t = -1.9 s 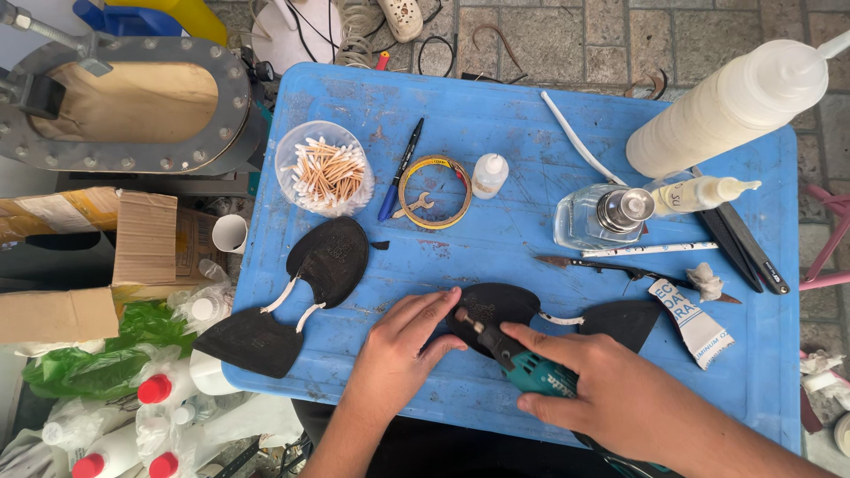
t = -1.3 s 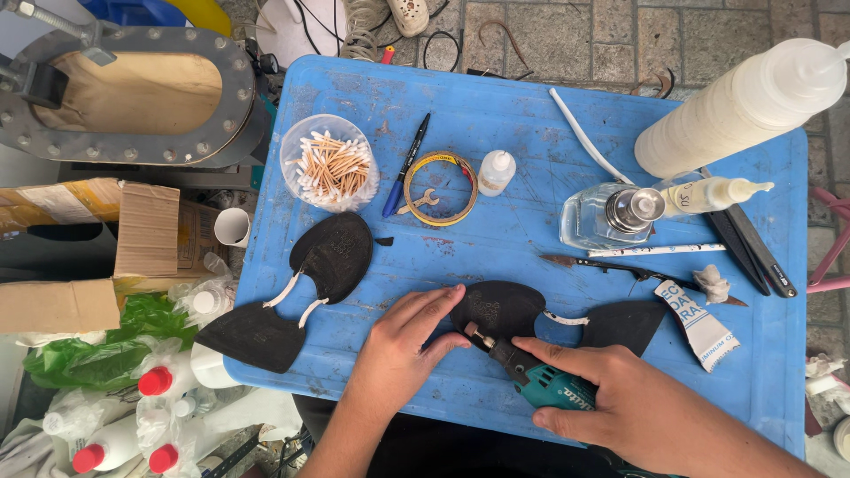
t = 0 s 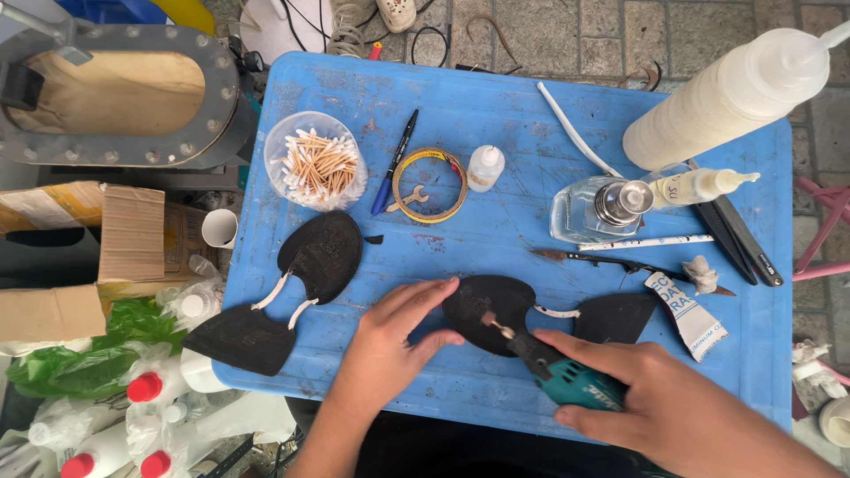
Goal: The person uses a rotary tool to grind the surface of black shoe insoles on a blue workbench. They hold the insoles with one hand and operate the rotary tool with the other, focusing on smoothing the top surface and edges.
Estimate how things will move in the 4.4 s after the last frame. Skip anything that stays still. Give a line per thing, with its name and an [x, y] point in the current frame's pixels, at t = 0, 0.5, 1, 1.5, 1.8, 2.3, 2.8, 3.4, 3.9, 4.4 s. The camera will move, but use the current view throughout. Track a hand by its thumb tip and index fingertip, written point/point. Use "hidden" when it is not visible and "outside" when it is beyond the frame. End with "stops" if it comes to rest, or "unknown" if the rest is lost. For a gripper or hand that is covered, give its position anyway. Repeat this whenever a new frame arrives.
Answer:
teal rotary tool: [575, 382] [593, 394] [571, 381] [571, 387] [571, 388] [573, 381] [578, 378] [577, 397] [574, 383] [577, 375]
left hand: [463, 342]/[455, 280] [472, 304]/[447, 270] [460, 289]/[449, 277] stops
right hand: [561, 429]/[537, 340] [579, 438]/[553, 346] [552, 420]/[526, 326] [566, 428]/[535, 336] [555, 429]/[532, 334] [555, 422]/[531, 330] [558, 418]/[537, 329] [565, 435]/[537, 342] [556, 422]/[532, 333] [559, 411]/[541, 319]

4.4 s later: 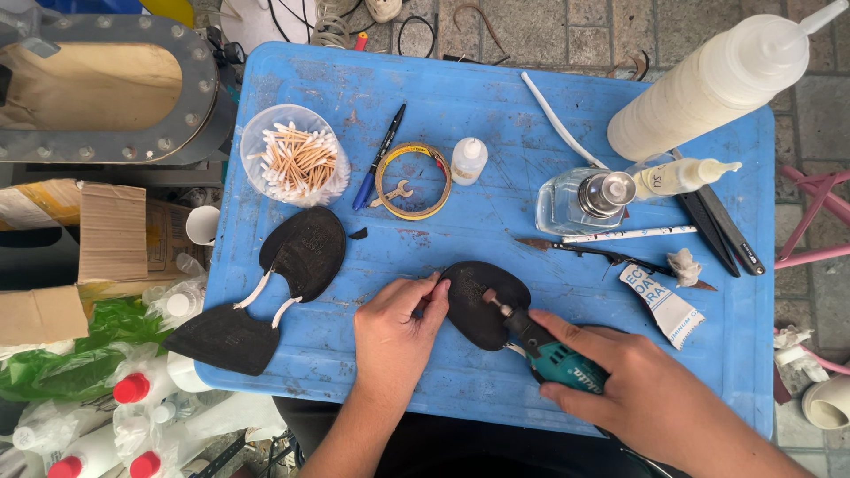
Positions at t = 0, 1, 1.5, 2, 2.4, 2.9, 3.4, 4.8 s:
teal rotary tool: [566, 366] [559, 397] [593, 388] [569, 379] [572, 370] [577, 365] [566, 356] [569, 348]
black two-part insole with white strips: [493, 316] [498, 311] [465, 322] [476, 321] [484, 316] [486, 314] [482, 313] [479, 312]
left hand: [447, 286]/[438, 273] [449, 284]/[439, 274] [431, 272]/[429, 259] [495, 341]/[467, 265] [505, 344]/[474, 260] [509, 347]/[477, 258] [509, 347]/[474, 257] [491, 353]/[493, 248]
right hand: [548, 403]/[530, 312] [535, 434]/[514, 339] [563, 425]/[545, 333] [538, 411]/[528, 324] [544, 398]/[541, 320] [546, 394]/[546, 314] [544, 385]/[546, 307] [539, 379]/[534, 295]

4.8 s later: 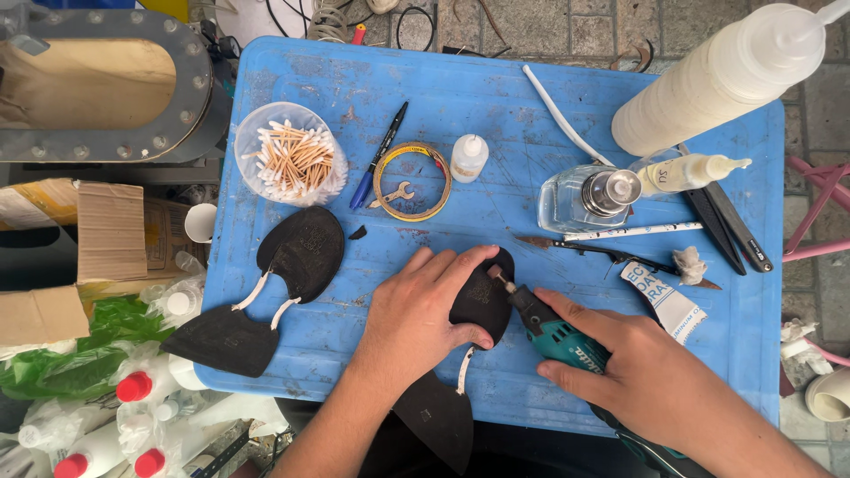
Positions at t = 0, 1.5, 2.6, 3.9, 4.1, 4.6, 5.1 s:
teal rotary tool: [571, 347] [562, 349] [562, 356] [584, 380] [569, 381] [560, 374] [550, 390]
black two-part insole with white strips: [481, 311] [485, 314] [484, 312] [464, 297] [459, 301] [472, 322] [481, 309]
left hand: [493, 351]/[494, 245] [508, 353]/[474, 240] [512, 352]/[464, 242] [450, 333]/[409, 262] [448, 359]/[401, 249] [454, 362]/[467, 267] [457, 361]/[459, 271]
right hand: [542, 378]/[536, 292] [531, 375]/[530, 290] [534, 385]/[533, 298] [553, 414]/[537, 317] [541, 417]/[524, 322] [536, 407]/[515, 317] [538, 423]/[510, 333]

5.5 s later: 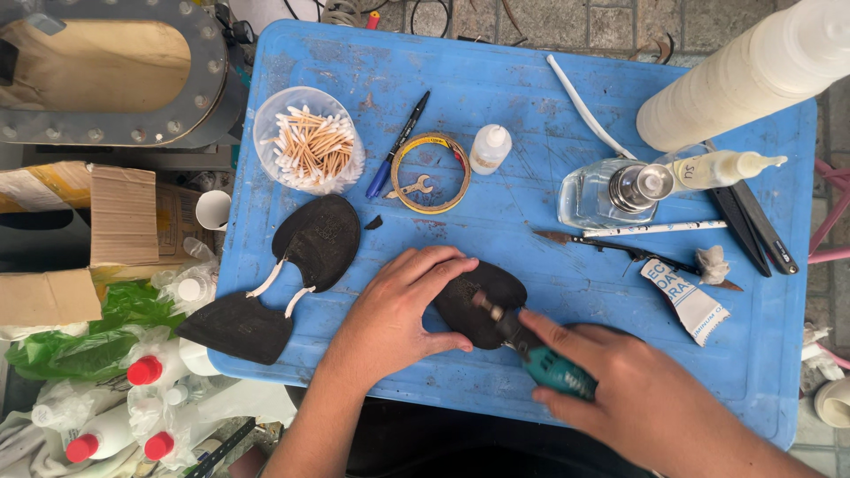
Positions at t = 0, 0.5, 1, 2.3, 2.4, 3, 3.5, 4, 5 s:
teal rotary tool: [558, 370] [561, 364] [576, 372] [602, 355] [598, 348] [591, 349] [590, 353] [579, 364] [612, 383]
black two-part insole with white strips: [491, 312] [487, 314] [486, 314] [482, 288] [484, 288] [482, 289] [482, 289] [481, 290] [490, 291]
left hand: [469, 357]/[473, 264] [469, 355]/[470, 262] [466, 353]/[466, 264] [509, 249]/[527, 232] [512, 249]/[531, 232] [508, 256]/[525, 235] [504, 255]/[525, 235] [505, 256]/[521, 229] [481, 259]/[492, 220]
right hand: [538, 407]/[519, 317] [547, 399]/[531, 312] [543, 405]/[533, 307] [579, 382]/[563, 290] [582, 375]/[561, 285] [573, 373]/[549, 289] [573, 378]/[549, 294] [566, 390]/[544, 307] [596, 405]/[580, 310]

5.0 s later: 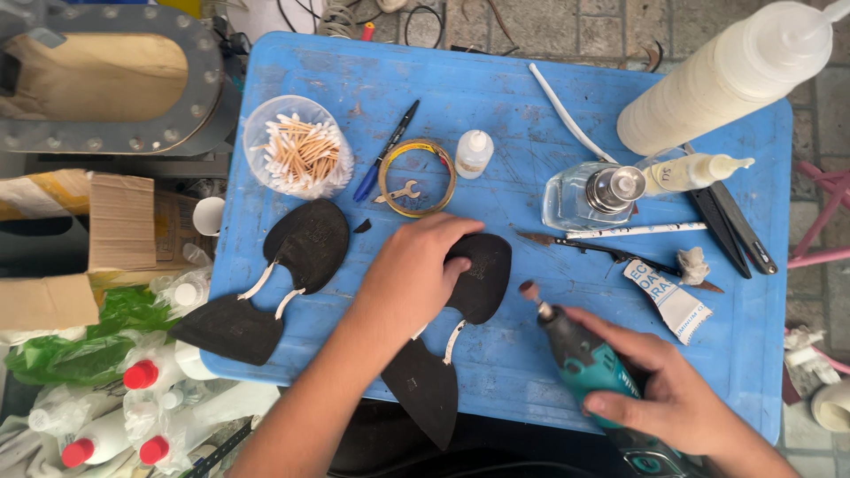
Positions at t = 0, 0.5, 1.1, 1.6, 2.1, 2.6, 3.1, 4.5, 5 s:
teal rotary tool: [600, 382] [538, 323] [562, 313] [569, 294] [571, 302] [579, 307] [568, 319] [547, 311] [554, 323]
black two-part insole with white strips: [477, 292] [461, 286] [461, 286] [461, 286] [461, 286] [461, 286] [457, 313] [334, 87] [334, 87]
black two-part insole with white strips: [299, 256] [299, 256] [299, 256] [299, 256] [299, 256] [299, 256] [299, 256] [323, 253] [403, 248]
left hand: [470, 262]/[481, 223] [563, 441]/[511, 357] [332, 316]/[303, 289] [326, 308]/[266, 288] [385, 339]/[366, 311] [322, 308]/[305, 282] [439, 341]/[440, 271] [331, 300]/[278, 247] [431, 310]/[416, 287]
right hand: [585, 404]/[569, 311] [531, 342]/[509, 261] [561, 334]/[527, 258] [567, 304]/[533, 241] [572, 307]/[536, 248] [582, 322]/[549, 251] [570, 335]/[537, 263] [543, 333]/[516, 269] [550, 340]/[524, 269]

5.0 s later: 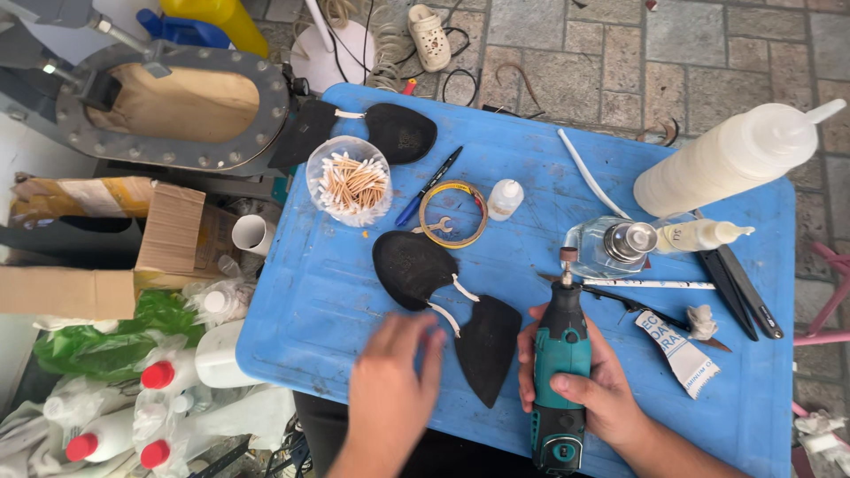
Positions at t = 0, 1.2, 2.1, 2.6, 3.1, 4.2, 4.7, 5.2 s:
teal rotary tool: [562, 366] [549, 365] [588, 386] [608, 420] [604, 418] [558, 371] [562, 371] [569, 379]
black two-part insole with white strips: [424, 279] [424, 279] [474, 326] [498, 350] [496, 351] stops
left hand: [443, 340]/[432, 317] [509, 413]/[487, 361] [473, 344]/[437, 275] [502, 372]/[476, 293] [502, 376]/[475, 290] stops
right hand: [557, 382]/[535, 311] [542, 380]/[525, 305] [562, 414]/[556, 341] [583, 451]/[570, 362] [580, 448]/[568, 367] [541, 403]/[527, 323] stops

